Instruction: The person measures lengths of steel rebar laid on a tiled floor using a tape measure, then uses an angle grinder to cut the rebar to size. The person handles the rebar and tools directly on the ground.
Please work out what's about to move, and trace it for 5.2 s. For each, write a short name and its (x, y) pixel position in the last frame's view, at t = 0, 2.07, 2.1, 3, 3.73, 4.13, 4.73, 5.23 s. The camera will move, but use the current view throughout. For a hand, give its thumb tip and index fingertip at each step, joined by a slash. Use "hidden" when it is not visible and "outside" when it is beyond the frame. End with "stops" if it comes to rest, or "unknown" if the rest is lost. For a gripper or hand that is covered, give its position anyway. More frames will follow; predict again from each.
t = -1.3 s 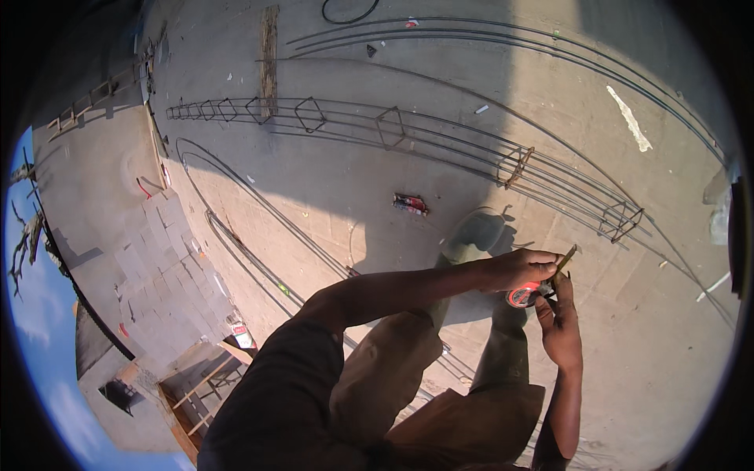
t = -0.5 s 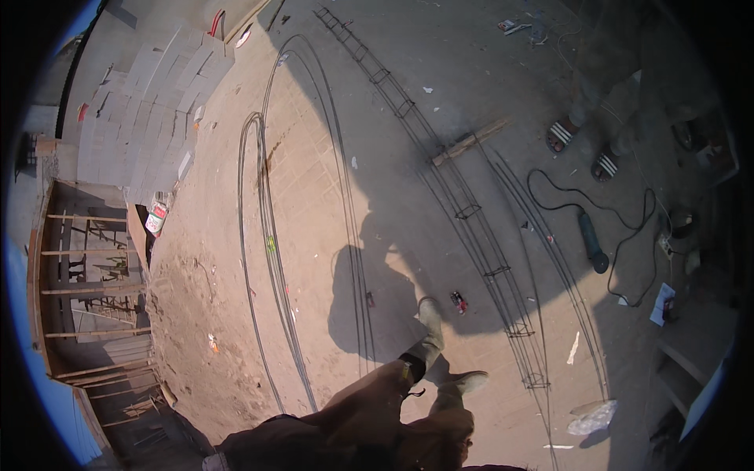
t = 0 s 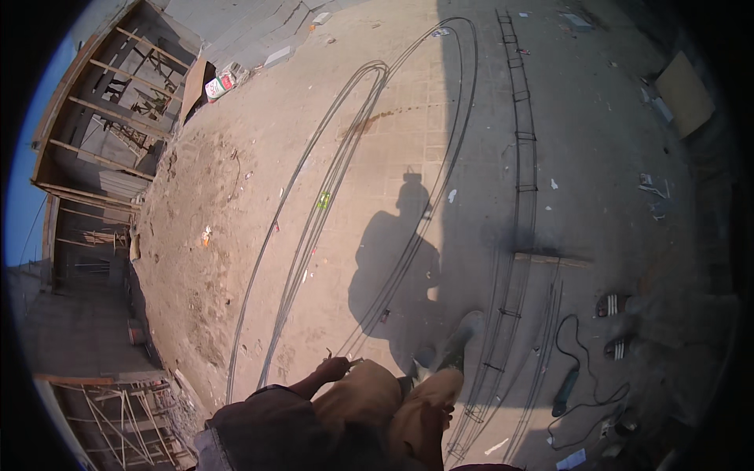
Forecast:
red tape measure: hidden (628, 142) (628, 139) (624, 119) (628, 127) (621, 118) (610, 105) (618, 126)
long rebar cage with square stirrups: (523, 224) (523, 224) (523, 224) (534, 232) (533, 242) (512, 197) (496, 176) (496, 176)
left hand: (351, 367)/(351, 365) (599, 181)/(594, 187) (600, 187)/(596, 191) (527, 188)/(529, 204) (516, 160)/(525, 166) (515, 78)/(511, 85) (551, 122)/(547, 132) (649, 180)/(646, 200)
right hand: (427, 402)/(451, 400) (613, 141)/(609, 153) (613, 138)/(609, 151) (622, 130)/(627, 140) (623, 137)/(628, 143) (613, 124)/(617, 131) (607, 116)/(611, 123) (607, 132)/(611, 141)

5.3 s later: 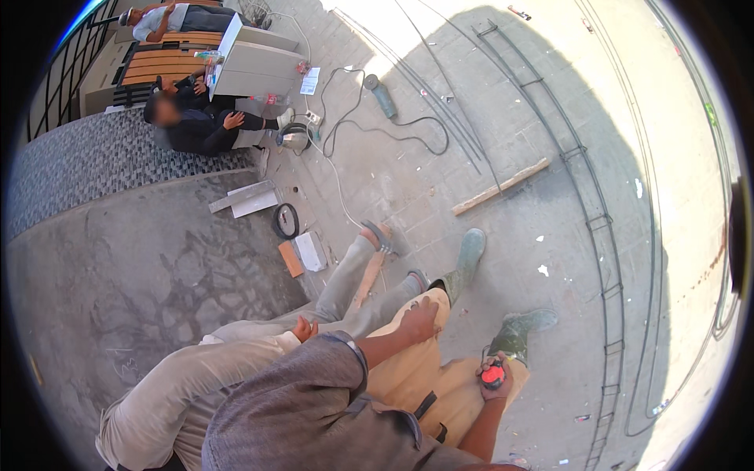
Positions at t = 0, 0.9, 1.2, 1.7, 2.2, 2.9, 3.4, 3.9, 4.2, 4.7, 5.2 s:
red tape measure: (492, 374) (434, 319) (452, 319) (407, 298) (445, 268) (467, 262) (483, 257) stops
left hand: (437, 329)/(433, 306) (426, 296)/(430, 277) (362, 231)/(363, 209) (339, 199)/(342, 186) (358, 169)/(367, 154) (454, 120)/(461, 111) (474, 106)/(473, 100) (456, 134)/(464, 126) (452, 134)/(461, 123) stops
right hand: (507, 360)/(500, 351) (433, 313)/(445, 293) (459, 304)/(480, 306) (412, 287)/(434, 297) (440, 267)/(459, 269) (488, 259)/(506, 255) (509, 209)/(519, 197) (490, 211)/(497, 200) (483, 207)/(491, 199) (481, 198)/(487, 190) (480, 164)/(485, 157)

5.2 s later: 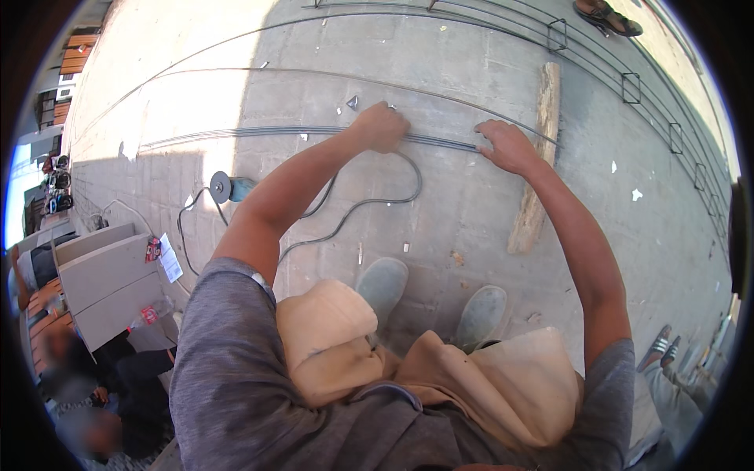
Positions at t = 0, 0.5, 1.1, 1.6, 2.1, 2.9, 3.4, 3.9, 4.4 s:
bundle of straight rebar rods: (309, 131) (302, 133) (350, 140) (404, 153) (402, 154) (408, 150) (429, 153) (426, 140) (426, 134)
left hand: (392, 137)/(393, 131) (395, 141)/(391, 131) (456, 158)/(440, 157) (518, 177)/(497, 183) (543, 183)/(524, 187) (487, 115)/(490, 107) (482, 126)/(486, 105) (477, 148)/(454, 154) (480, 145)/(459, 151)
right hand: (483, 147)/(479, 130) (473, 147)/(471, 146) (550, 165)/(545, 159) (607, 156)/(578, 147) (593, 155)/(572, 155) (594, 198)/(599, 207) (618, 211)/(617, 213) (623, 211)/(621, 212) (630, 207)/(631, 199)

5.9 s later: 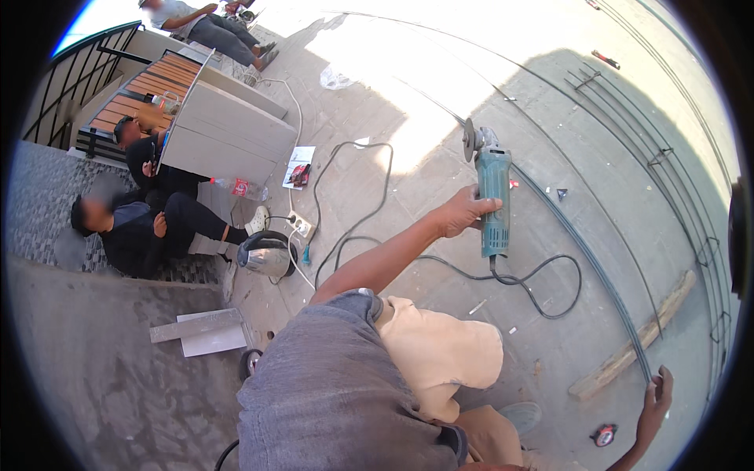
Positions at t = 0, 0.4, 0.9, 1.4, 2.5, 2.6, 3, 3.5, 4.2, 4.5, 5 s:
teal angle grinder: (492, 191) (643, 292) (672, 380) (660, 375) (641, 407) (640, 411) (643, 409) (667, 387) (651, 285) (597, 307) (571, 291)
left hand: (497, 202)/(497, 201) (630, 344)/(634, 294) (684, 389)/(669, 383) (650, 383)/(654, 359) (577, 417)/(629, 396) (578, 418)/(629, 396) (589, 428)/(628, 402) (608, 421)/(647, 381) (385, 216)/(378, 198) (361, 245)/(353, 244) (321, 265)/(315, 264)
right hand: (651, 386)/(663, 365) (593, 346)/(633, 306) (654, 421)/(656, 373) (637, 391)/(652, 373) (626, 411)/(634, 399) (627, 414)/(633, 401) (640, 413)/(632, 396) (662, 393)/(655, 372) (640, 295)/(658, 284) (589, 334)/(615, 307) (568, 326)/(587, 292)

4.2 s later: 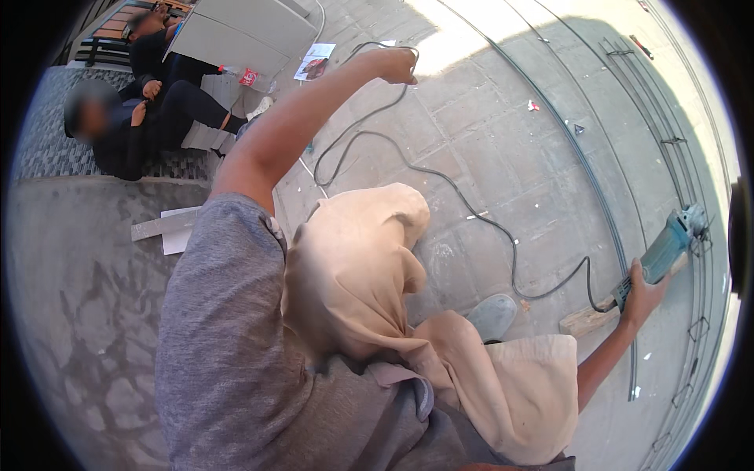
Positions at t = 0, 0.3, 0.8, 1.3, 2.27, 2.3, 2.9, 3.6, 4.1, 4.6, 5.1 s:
teal angle grinder: (662, 252) (605, 255) (587, 230) (579, 222) (580, 224) (580, 224) (585, 224) (626, 247) (616, 232) (601, 207) (616, 247)
teal power plug on black cord: (316, 126) (316, 126) (314, 133) (308, 88) (309, 103) (310, 103) (309, 104) (313, 106) (318, 96) (319, 94) hidden
left hand: (429, 85)/(423, 69) (381, 123)/(372, 121) (331, 137)/(324, 136) (321, 93)/(320, 97) (312, 106)/(307, 106) (312, 106)/(308, 106) (311, 109)/(307, 107) (314, 113)/(310, 112) (319, 101)/(316, 104) (324, 100)/(319, 100) (419, 87)/(415, 74)
right hand: (650, 258)/(665, 259) (590, 278)/(619, 264) (572, 262)/(598, 236) (563, 252)/(589, 228) (560, 253)/(588, 234) (560, 253)/(589, 234) (564, 247)/(595, 231) (595, 257)/(630, 256) (584, 243)/(615, 237) (569, 217)/(597, 213) (588, 251)/(606, 247)

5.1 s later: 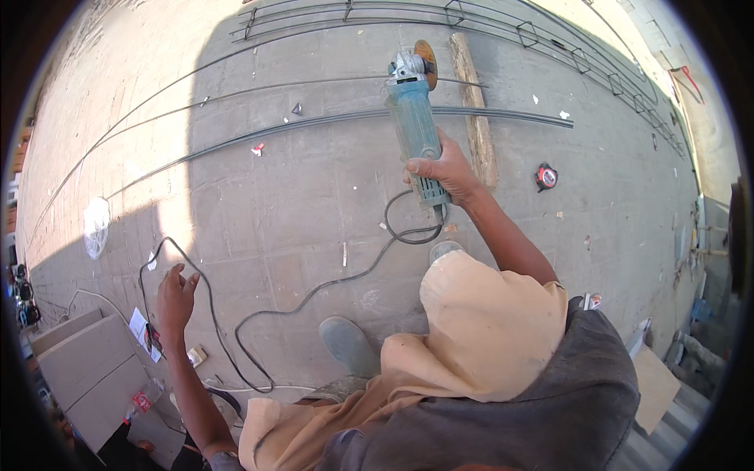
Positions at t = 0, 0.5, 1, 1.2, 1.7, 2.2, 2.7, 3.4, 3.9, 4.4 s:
bundle of straight rebar rods: (324, 118) (324, 118) (324, 118) (324, 118) (324, 135) (328, 132) (339, 133) (317, 130) stops
single long rebar rod: (259, 88) (259, 88) (259, 88) (259, 88) (259, 88) (259, 88) (259, 88) (288, 51) (268, 77) (252, 84)
teal angle grinder: (416, 127) (499, 101) (556, 130) (564, 136) (582, 154) (583, 150) (557, 147) (560, 155) (556, 151) hidden
left hand: (197, 278)/(184, 275) (398, 129)/(391, 116) (339, 103)/(329, 97) (347, 94)/(334, 96) (370, 104)/(348, 126) (374, 115)/(353, 127) (383, 116)/(364, 128) (381, 60)/(371, 57) (412, 87)/(398, 85) (411, 82)/(399, 67)
right hand: (410, 165)/(412, 136) (485, 139)/(491, 112) (536, 152)/(541, 134) (549, 162)/(552, 146) (567, 175)/(565, 161) (564, 173)/(565, 157) (538, 174)/(547, 155) (539, 180)/(544, 164) (541, 171)/(539, 157) (522, 167)/(516, 160)

